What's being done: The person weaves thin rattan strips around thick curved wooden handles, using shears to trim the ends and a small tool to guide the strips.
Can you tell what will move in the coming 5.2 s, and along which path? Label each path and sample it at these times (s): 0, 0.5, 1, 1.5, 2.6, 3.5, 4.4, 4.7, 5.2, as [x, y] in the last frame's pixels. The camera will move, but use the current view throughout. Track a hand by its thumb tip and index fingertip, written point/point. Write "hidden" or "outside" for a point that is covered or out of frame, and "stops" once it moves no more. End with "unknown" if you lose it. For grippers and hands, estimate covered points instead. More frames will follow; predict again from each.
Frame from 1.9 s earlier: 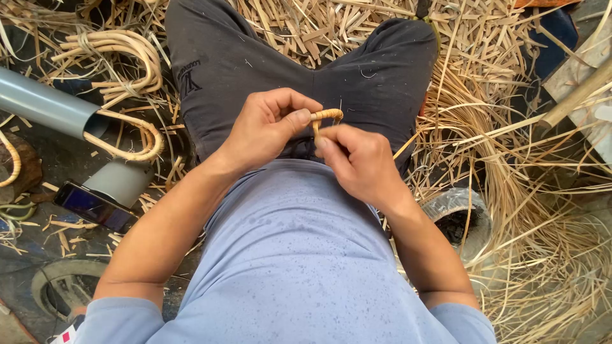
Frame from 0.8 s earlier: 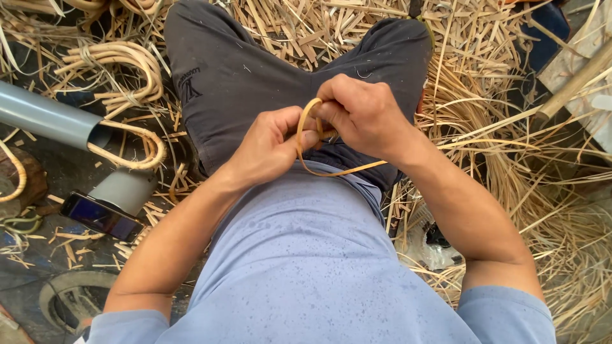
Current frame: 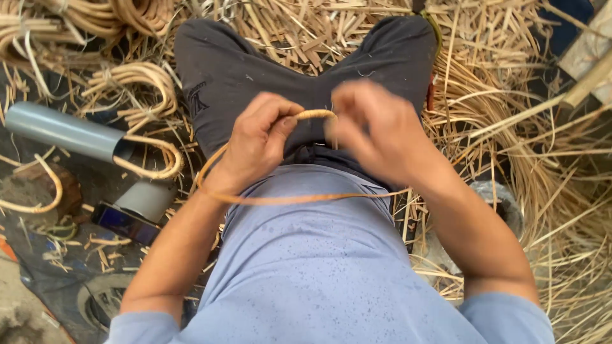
U-shaped rattan handle: [312, 114] [330, 131] [254, 93] [284, 106] [302, 135] [303, 121] [294, 104] [266, 107] [265, 194]
thin rattan strip: [249, 201] [297, 86] [366, 98] [331, 179] [300, 239] [238, 89] [270, 87] [336, 51] [304, 126]
left hand: [295, 118]/[297, 110] [310, 138]/[316, 127] [235, 114]/[241, 106] [269, 119]/[275, 113] [306, 139]/[307, 139] [290, 131]/[289, 124] [278, 124]/[279, 114] [267, 143]/[268, 120] [248, 207]/[251, 193]
right hand: [330, 132]/[339, 105] [427, 26]/[422, 27] [466, 120]/[482, 128] [360, 121]/[351, 101] [297, 124]/[303, 118] [308, 117]/[319, 92] [302, 157]/[301, 124] [282, 150]/[273, 137] [278, 210]/[267, 198]

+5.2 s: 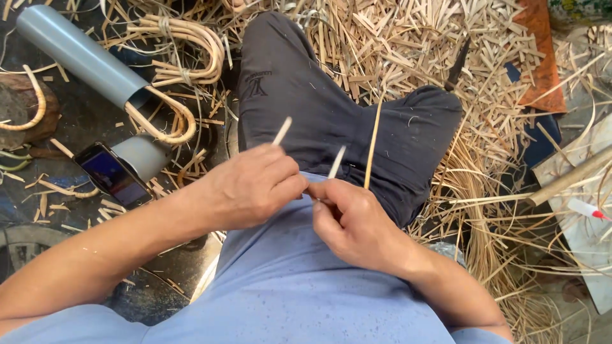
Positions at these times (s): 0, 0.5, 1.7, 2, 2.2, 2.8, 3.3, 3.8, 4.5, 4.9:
U-shaped rattan handle: [311, 188] [331, 142] [324, 127] [323, 132] [322, 129] [300, 126] [300, 132] [297, 126] [293, 117] [292, 123]
thin rattan strip: [373, 143] [390, 130] [395, 113] [394, 110] [387, 154] [374, 130] [400, 130] [441, 84] [316, 134] [301, 100]
left hand: [290, 194]/[299, 183] [315, 144]/[320, 135] [316, 127]/[322, 121] [314, 130]/[319, 125] [313, 131]/[315, 126] [284, 129]/[290, 121] [293, 132]/[301, 122] [288, 130]/[291, 124] [283, 123]/[291, 114] [286, 125]/[286, 117]
right hand: [318, 207]/[310, 193] [331, 172]/[328, 154] [353, 159]/[346, 169] [342, 152]/[339, 159] [332, 99]/[334, 107] [309, 165]/[305, 152] [326, 132]/[316, 127] [313, 135]/[314, 128] [322, 152]/[315, 158] [307, 87]/[305, 83]

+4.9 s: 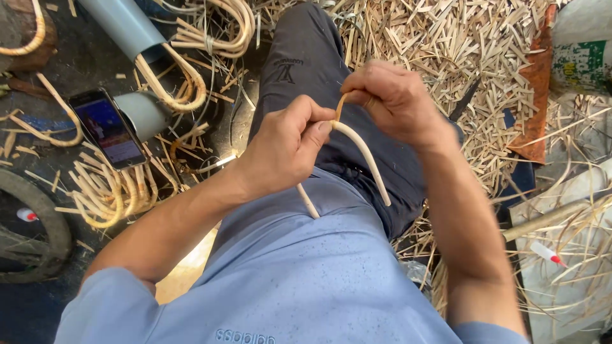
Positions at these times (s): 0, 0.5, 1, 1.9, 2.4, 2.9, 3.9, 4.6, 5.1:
U-shaped rattan handle: [333, 124] [331, 117] [329, 123] [330, 126] [330, 125] [324, 125] [302, 194] [314, 118] [316, 112]
thin rattan strip: [340, 105] [454, 155] [397, 160] [336, 111] [423, 182] [333, 108] [439, 126] [349, 188] [328, 130]
left hand: [328, 124]/[328, 118] [321, 114]/[330, 107] [323, 124]/[328, 116] [324, 127]/[328, 119] [322, 123]/[333, 117] [318, 129]/[318, 124] [314, 125]/[321, 118] [305, 116]/[315, 114] [311, 109]/[321, 107]
right hand: [350, 94]/[350, 90] [329, 163]/[327, 138] [350, 96]/[347, 94] [339, 100]/[338, 98] [327, 168]/[326, 145] [343, 102]/[343, 98] [336, 129]/[341, 124] [330, 150]/[327, 155] [328, 131]/[325, 136]

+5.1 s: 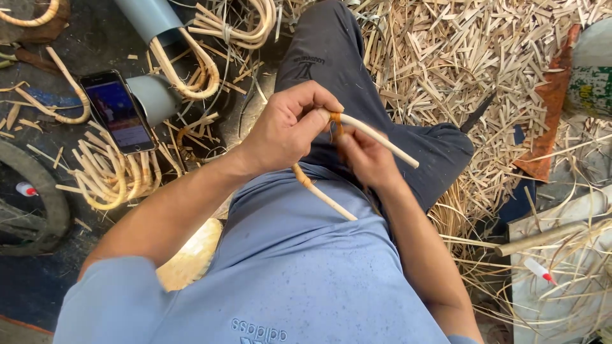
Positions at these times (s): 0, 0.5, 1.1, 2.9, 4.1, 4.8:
U-shaped rattan handle: [331, 117] [346, 120] [338, 136] [352, 145] [263, 72] [327, 164]
thin rattan strip: [339, 134] [348, 125] [355, 118] [456, 190] [465, 176] [417, 112]
left hand: [326, 113]/[336, 111] [342, 118]/[341, 111] [336, 139]/[334, 135] [355, 147]/[364, 136] [274, 31]/[268, 16] [351, 139]/[354, 137]
right hand: [339, 135]/[335, 140] [348, 151]/[354, 143] [368, 114]/[372, 107] [364, 168]/[361, 145] [466, 225]/[463, 218] outside

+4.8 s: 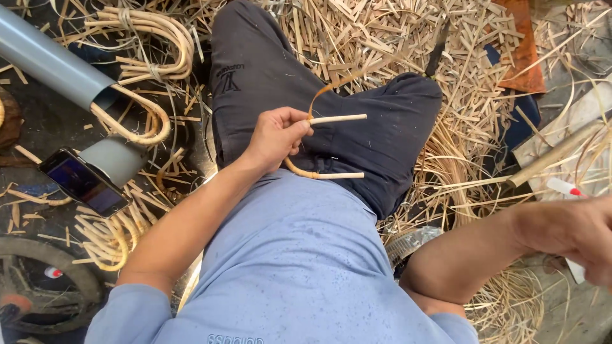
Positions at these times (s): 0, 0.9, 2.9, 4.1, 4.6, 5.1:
U-shaped rattan handle: [292, 158] [293, 160] [291, 159] [317, 96] [306, 165] [304, 170]
thin rattan strip: [368, 69] [456, 126] hidden [403, 99] [333, 79] [348, 61]
left hand: [307, 124]/[310, 121] [316, 128]/[320, 125] [313, 132]/[318, 128] [303, 102]/[309, 89] [330, 139]/[336, 132] [328, 143]/[329, 137]
right hand: outside/[611, 272] [574, 193]/[578, 190] unknown

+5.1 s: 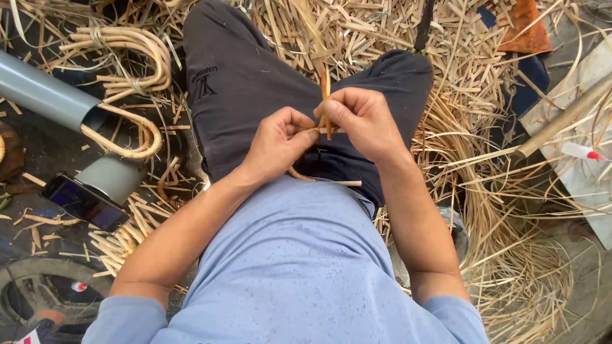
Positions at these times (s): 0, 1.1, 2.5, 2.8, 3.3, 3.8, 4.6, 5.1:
thin rattan strip: [316, 43] [289, 47] [390, 74] [390, 74] [400, 81] [385, 63] [374, 61] [374, 56]
right hand: [326, 105]/[320, 111] [334, 113]/[334, 113] [351, 104]/[352, 103] [350, 104]/[350, 104] [349, 119]/[350, 119] [343, 114]/[338, 111] [374, 45]/[379, 3] [374, 39]/[370, 31]

